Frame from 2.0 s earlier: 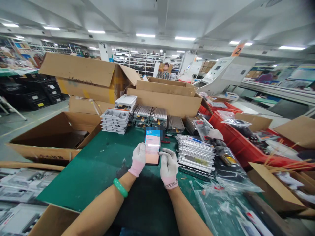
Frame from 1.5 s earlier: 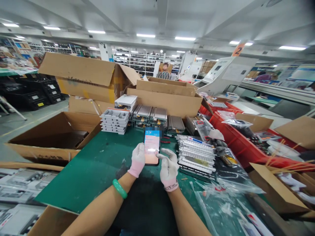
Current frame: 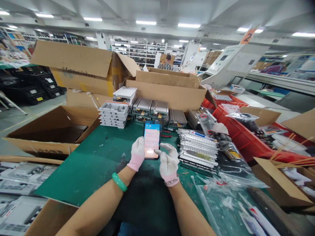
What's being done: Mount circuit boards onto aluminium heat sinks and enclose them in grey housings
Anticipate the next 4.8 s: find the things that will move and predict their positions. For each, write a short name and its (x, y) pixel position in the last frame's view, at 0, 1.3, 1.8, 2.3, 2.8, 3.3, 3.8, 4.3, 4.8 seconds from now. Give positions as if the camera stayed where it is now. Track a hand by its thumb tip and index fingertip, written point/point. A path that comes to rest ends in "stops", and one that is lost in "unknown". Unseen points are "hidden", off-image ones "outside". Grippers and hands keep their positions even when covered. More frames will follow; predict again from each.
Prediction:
right hand: (164, 153)/(155, 151) (160, 154)/(154, 146) (154, 154)/(149, 148) (157, 153)/(151, 151) (155, 153)/(149, 148) (159, 152)/(154, 148) (164, 152)/(157, 146) (167, 151)/(161, 144) (159, 151)/(154, 146)

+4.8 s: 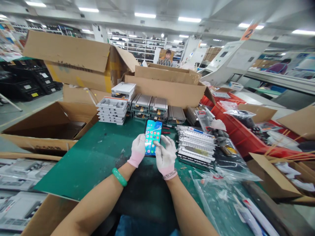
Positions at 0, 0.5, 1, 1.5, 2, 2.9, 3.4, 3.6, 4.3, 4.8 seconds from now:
right hand: (158, 147)/(153, 142) (165, 145)/(165, 136) stops

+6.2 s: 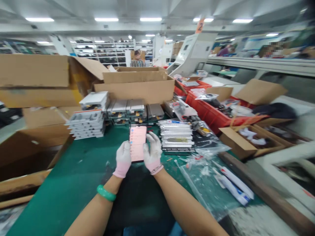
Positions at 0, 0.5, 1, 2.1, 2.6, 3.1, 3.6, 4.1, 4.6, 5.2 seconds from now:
right hand: (145, 144)/(145, 135) (142, 138)/(145, 130) (141, 140)/(145, 132) (142, 145)/(143, 135) (143, 145)/(144, 134) (147, 143)/(150, 132) stops

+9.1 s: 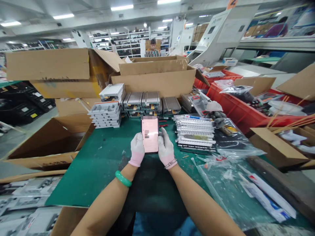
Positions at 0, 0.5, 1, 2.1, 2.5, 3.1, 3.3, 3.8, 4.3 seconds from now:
right hand: (160, 137)/(161, 128) (158, 138)/(157, 131) (156, 139)/(153, 135) (150, 152)/(149, 136) (150, 152)/(148, 137) stops

